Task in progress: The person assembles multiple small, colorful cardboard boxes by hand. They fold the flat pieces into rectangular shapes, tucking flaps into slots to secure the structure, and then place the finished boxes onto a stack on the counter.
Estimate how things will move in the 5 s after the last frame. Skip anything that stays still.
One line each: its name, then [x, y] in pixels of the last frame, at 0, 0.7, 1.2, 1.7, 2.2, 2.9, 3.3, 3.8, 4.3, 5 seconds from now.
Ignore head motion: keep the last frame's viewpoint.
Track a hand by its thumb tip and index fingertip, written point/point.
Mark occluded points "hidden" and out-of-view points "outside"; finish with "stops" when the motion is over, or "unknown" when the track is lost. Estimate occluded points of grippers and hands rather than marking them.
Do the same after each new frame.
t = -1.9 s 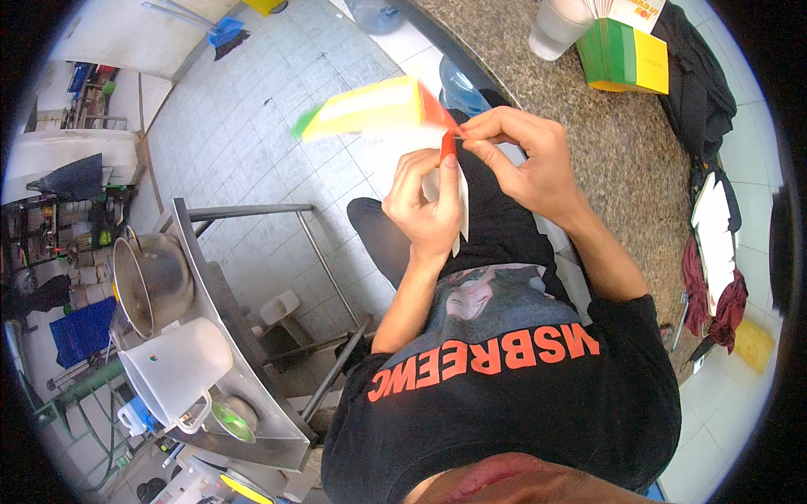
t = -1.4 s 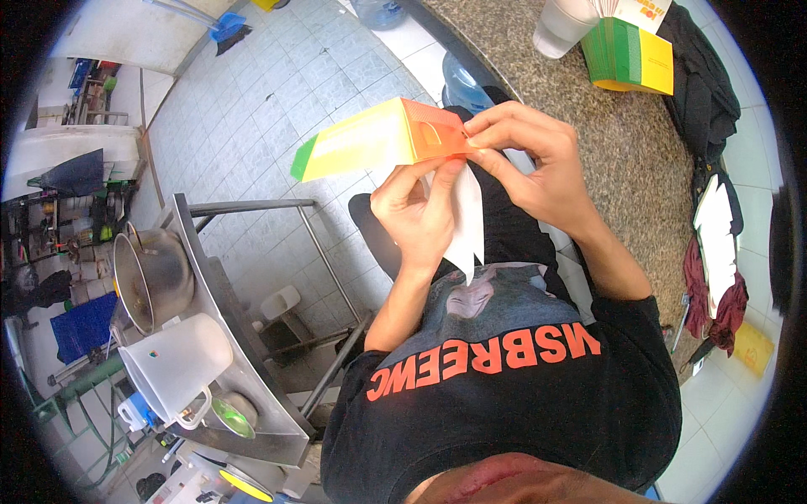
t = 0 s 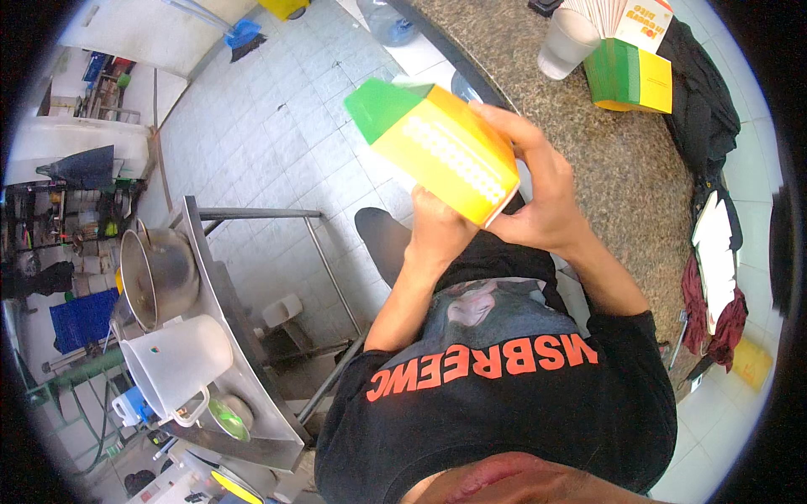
colorful cardboard clamshell box: [439, 149] [418, 127] [409, 135] [455, 240] [455, 251] [450, 247] [434, 253] [432, 260] [432, 246] [423, 275]
left hand: [493, 182]/[491, 165] [431, 165]/[412, 135] [450, 182]/[459, 171] [471, 257]/[483, 269] [491, 296]/[502, 290] [488, 286]/[494, 281] [482, 278]/[484, 272] [482, 270]/[483, 263] [432, 237]/[441, 229] [461, 256]/[460, 251]
right hand: [469, 203]/[483, 120] [460, 233]/[439, 147] [475, 170]/[480, 168] [497, 254]/[502, 259] [504, 286]/[505, 285] [500, 281]/[499, 277] [495, 279]/[491, 271] [493, 276]/[495, 265] [497, 255]/[502, 253] [473, 239]/[470, 227]

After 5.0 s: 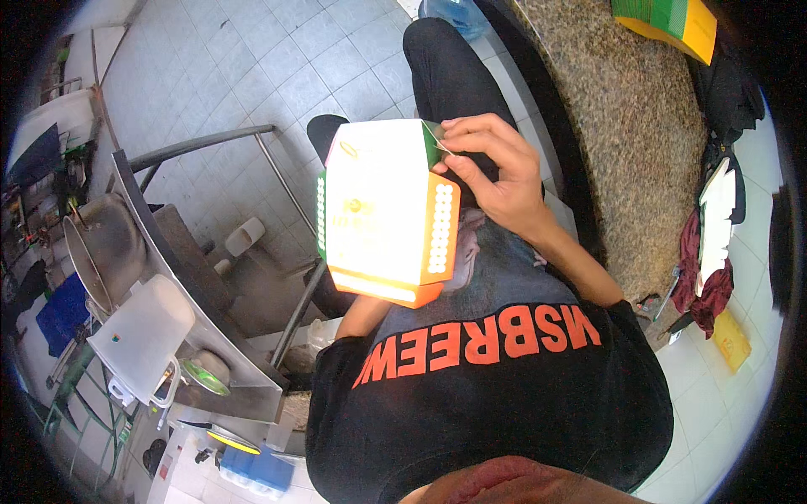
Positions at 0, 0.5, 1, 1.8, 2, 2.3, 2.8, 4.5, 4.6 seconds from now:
colorful cardboard clamshell box: [385, 202] [380, 193] [381, 190] [439, 126] [405, 97] [419, 83] [423, 130] [442, 104] [442, 101]
left hand: [433, 175]/[431, 167] [428, 178]/[424, 165] [415, 177]/[413, 160] [459, 181]/[426, 117] [370, 165]/[364, 95] [393, 116]/[396, 95] [420, 119]/[414, 100] [452, 117]/[451, 112] [449, 113]/[449, 109]
right hand: [450, 159]/[446, 143] [460, 166]/[454, 151] [463, 165]/[460, 157] [506, 85]/[497, 34] [514, 73]/[484, 18] [482, 87]/[470, 40] [459, 139]/[446, 106] [470, 115]/[478, 107] [470, 112]/[477, 103]

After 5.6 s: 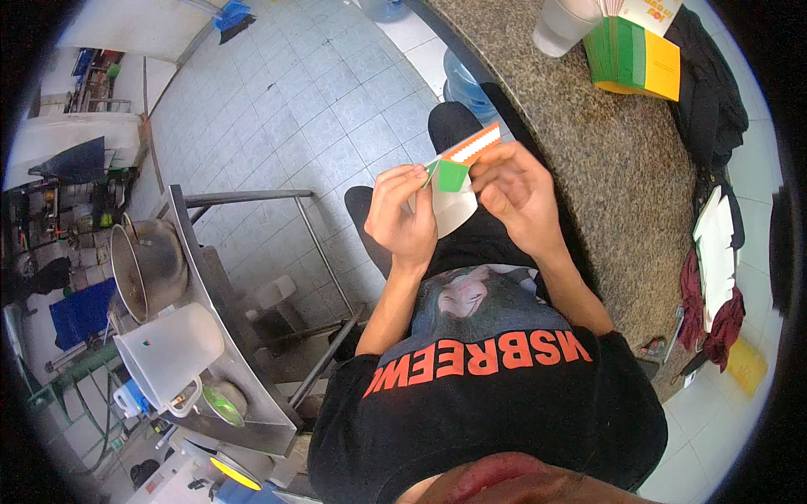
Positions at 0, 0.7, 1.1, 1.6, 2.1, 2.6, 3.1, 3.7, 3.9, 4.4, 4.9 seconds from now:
colorful cardboard clamshell box: [454, 180] [485, 194] [486, 192] [496, 176] [499, 176] [495, 173] [467, 209] [468, 211] [477, 206] [458, 213] [459, 211]
left hand: [421, 176]/[419, 173] [453, 185]/[453, 176] [459, 188]/[458, 179] [472, 195]/[467, 183] [470, 189]/[464, 178] [457, 168]/[452, 163] [420, 163]/[415, 151] [445, 177]/[433, 162] [436, 164]/[409, 130] [421, 151]/[403, 119] [423, 163]/[428, 155]
right hand: [477, 188]/[486, 167] [462, 193]/[468, 182] [465, 196]/[466, 176] [474, 184]/[472, 168] [475, 185]/[474, 165] [467, 180]/[466, 159] [488, 173]/[484, 147] [475, 167]/[463, 155] [487, 159]/[477, 151] [474, 153]/[472, 147] [478, 150]/[466, 146]

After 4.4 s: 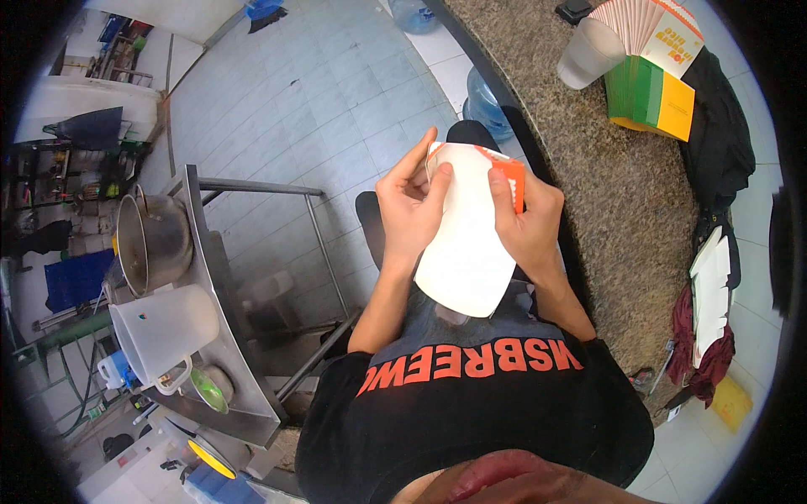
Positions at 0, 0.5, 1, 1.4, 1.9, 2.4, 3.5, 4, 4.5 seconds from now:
colorful cardboard clamshell box: [469, 227] [470, 225] [457, 244] [507, 214] [712, 127] [656, 58] [632, 57] [630, 54] [658, 60]
left hand: [441, 164]/[427, 131] [441, 176]/[446, 169] [418, 233]/[437, 238] [470, 207]/[487, 221] [704, 63]/[703, 84] [671, 6]/outside [632, 1]/outside outside unknown
right hand: [491, 173]/[489, 166] [495, 170]/[484, 164] [469, 230]/[472, 233] [534, 210]/[515, 227] [733, 165]/[711, 116] [641, 75]/[655, 60] [622, 66]/[643, 52] [623, 61]/[643, 50] [660, 58]/[676, 56]

